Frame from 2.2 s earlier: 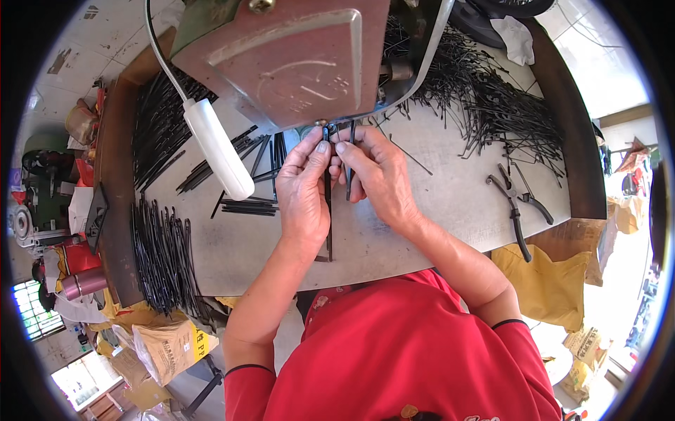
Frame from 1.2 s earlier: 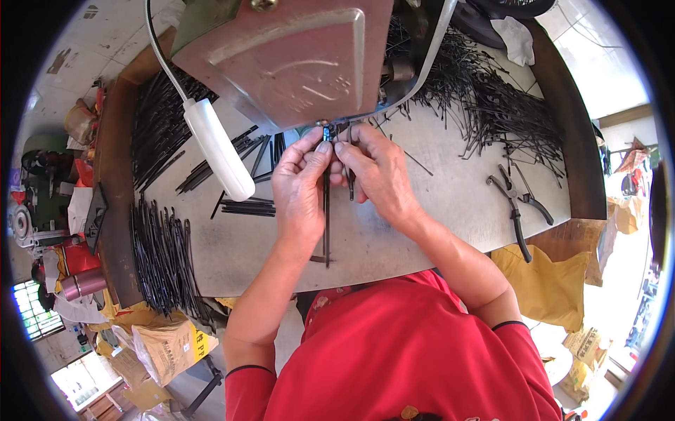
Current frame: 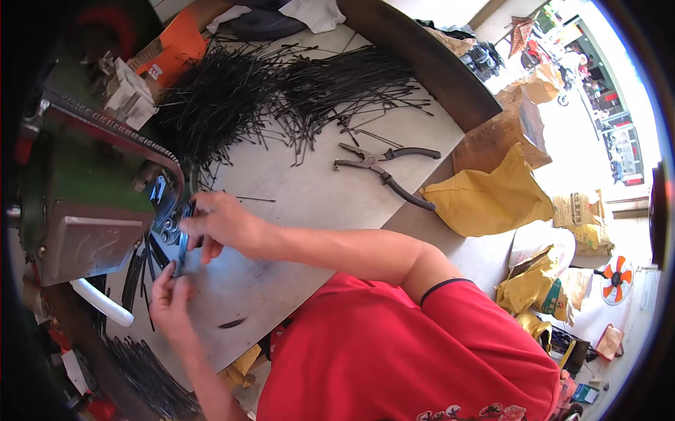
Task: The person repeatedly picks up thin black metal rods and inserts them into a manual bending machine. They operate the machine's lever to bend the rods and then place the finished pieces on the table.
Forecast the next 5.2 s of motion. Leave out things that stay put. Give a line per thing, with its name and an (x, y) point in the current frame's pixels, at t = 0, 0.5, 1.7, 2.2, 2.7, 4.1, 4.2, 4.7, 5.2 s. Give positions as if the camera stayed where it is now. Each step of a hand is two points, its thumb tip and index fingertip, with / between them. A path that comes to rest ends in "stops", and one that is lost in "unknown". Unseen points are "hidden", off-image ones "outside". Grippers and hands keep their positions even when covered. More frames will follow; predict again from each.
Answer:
black folding rib assembly: (182, 246) (170, 229) (170, 222) (171, 217) (184, 291) (202, 276) stops
left hand: (180, 280)/(171, 265) (155, 255)/(150, 257) (157, 243)/(154, 244) (145, 249)/(150, 238) (142, 262)/(147, 252) (172, 229)/(172, 226) stops
right hand: (183, 225)/(186, 225) (197, 190)/(193, 195) (200, 184)/(197, 192) (196, 181)/(199, 187) (355, 114)/(354, 109) (186, 223)/(190, 229) (185, 224)/(190, 230) (184, 218)/(187, 224) (182, 222)/(185, 227)

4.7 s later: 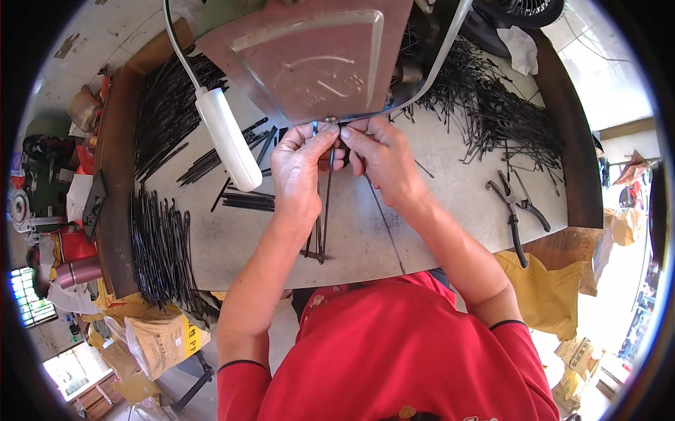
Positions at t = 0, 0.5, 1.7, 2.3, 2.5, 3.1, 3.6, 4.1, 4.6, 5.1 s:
black folding rib assembly: (327, 194) (329, 192) (331, 195) (353, 214) (347, 209) hidden hidden (298, 150) (321, 173) (352, 206)
long thin black rod: (378, 204) (376, 204) (385, 200) (375, 225) (364, 211) (339, 222) (323, 225) (308, 228) (335, 218) (371, 204)
left hand: (333, 127)/(328, 131) (330, 129)/(330, 130) (331, 143)/(325, 148) (321, 148)/(317, 148) (307, 145)/(308, 145) (305, 170)/(302, 160) (304, 174)/(300, 146) (280, 187)/(274, 161) (304, 160)/(303, 154) (339, 146)/(325, 150)
right hand: (350, 130)/(344, 137) (349, 133)/(343, 138) (353, 146)/(352, 153) (349, 150)/(343, 156) (339, 150)/(337, 157) (321, 164)/(318, 163) (326, 167)/(324, 162) (288, 179)/(289, 171) (321, 177)/(318, 168) (354, 159)/(345, 155)

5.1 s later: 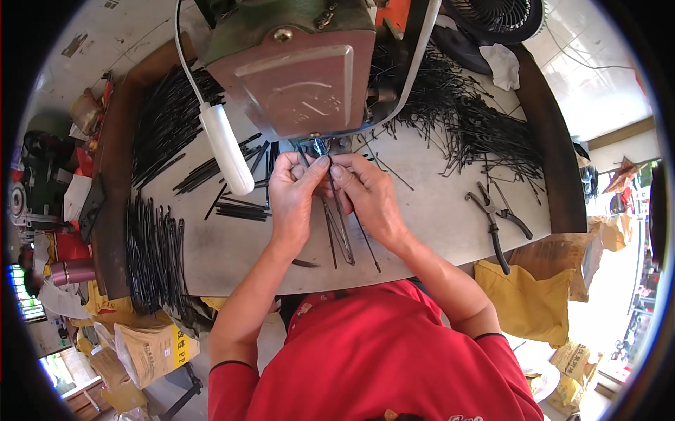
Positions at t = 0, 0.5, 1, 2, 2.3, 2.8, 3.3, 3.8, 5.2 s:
black folding rib assembly: (334, 213) (334, 205) (335, 211) (212, 247) (213, 244) (216, 239) (216, 239) (216, 239) hidden
short black metal strut: hidden hidden hidden hidden hidden hidden (259, 199) (303, 202) (344, 183)
thin hooked black wire: hidden hidden hidden hidden hidden hidden (497, 178) (387, 175) hidden
left hand: (325, 160)/(312, 164) (326, 149)/(314, 154) (326, 147)/(312, 153) (191, 213)/(177, 197) (241, 204)/(240, 195) (240, 231)/(240, 220) (261, 209)/(260, 203) (299, 210)/(299, 201) (335, 183)/(337, 175)
right hand: (339, 172)/(331, 169) (340, 161)/(331, 162) (340, 160)/(330, 163) (460, 181)/(459, 175) (504, 174)/(505, 168) (505, 181)/(507, 175) (504, 185)/(510, 181) (411, 183)/(409, 182) (366, 205)/(375, 195)

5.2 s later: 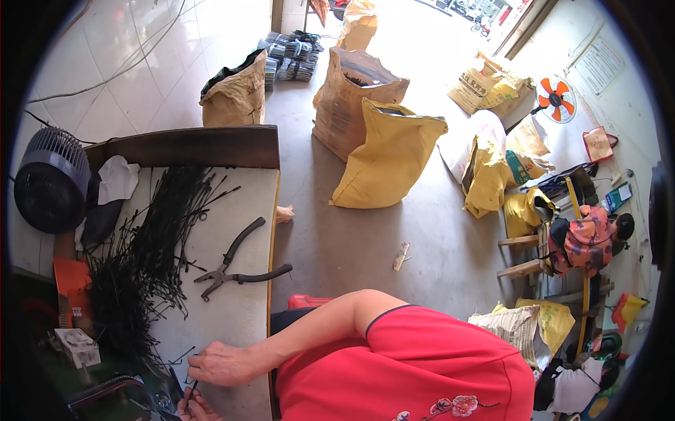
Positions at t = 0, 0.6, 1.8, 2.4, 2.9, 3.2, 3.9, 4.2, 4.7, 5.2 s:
short black metal strut: (191, 394) hidden hidden hidden hidden hidden hidden hidden hidden (173, 408)
left hand: (189, 402)/(185, 396) (174, 405)/(176, 397) (200, 394)/(183, 387) (200, 390)/(186, 383) (199, 387)/(185, 381) (199, 387)/(185, 380) (197, 382)/(186, 377) (196, 381)/(185, 376) (195, 380)/(186, 373) (171, 409)/(166, 405)
right hand: (211, 378)/(203, 370) (207, 381)/(197, 377) (215, 412)/(215, 406) outside/(222, 413) (228, 416)/(220, 411) (225, 412)/(219, 407) (222, 409)/(218, 404) (217, 405)/(214, 403) (213, 392)/(204, 388) (186, 387)/(175, 383)

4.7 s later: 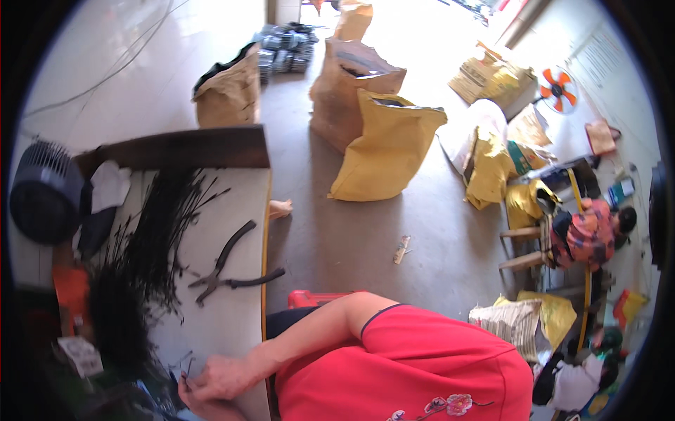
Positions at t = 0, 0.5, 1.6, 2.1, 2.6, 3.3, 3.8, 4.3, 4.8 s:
short black metal strut: hidden (173, 407) (185, 411) (184, 409) (183, 408) (174, 407) (184, 406) (184, 402) (184, 399)
thin hooked black wire: hidden (172, 391) (169, 393) (169, 394) (170, 394) (162, 379) (181, 398) hidden hidden
left hand: (194, 379)/(185, 372) (171, 408)/(166, 404) (168, 403)/(165, 397) (167, 402)/(164, 396) (167, 403)/(164, 397) (165, 403)/(166, 398) (182, 410)/(180, 404) outside outside
right hand: (211, 393)/(203, 388) (184, 387)/(174, 383) (179, 393)/(169, 390) (180, 393)/(169, 391) (181, 392)/(169, 390) (175, 391)/(172, 388) (184, 397)/(177, 393) (225, 406)/(194, 413) (206, 390)/(202, 383)

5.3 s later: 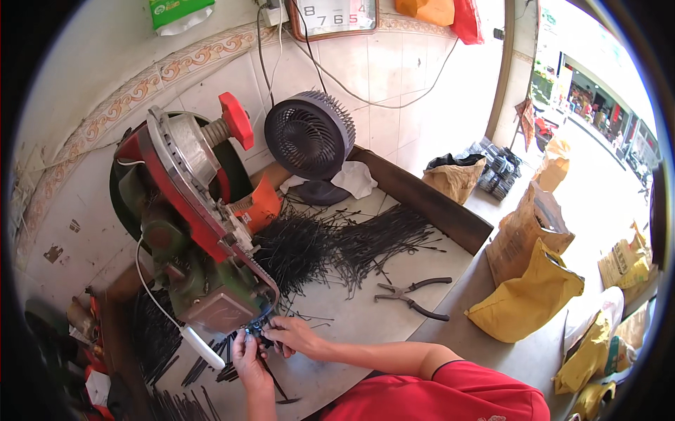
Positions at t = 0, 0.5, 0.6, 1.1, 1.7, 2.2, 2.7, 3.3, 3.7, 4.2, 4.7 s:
long black metal strut: (270, 372) (272, 372) (272, 372) (271, 371) (271, 372) (274, 367) (272, 363) (271, 362) (273, 362) stops
left hand: (250, 337)/(244, 328) (257, 335)/(251, 326) (257, 335)/(251, 326) (256, 335)/(251, 327) (257, 336)/(253, 327) stops

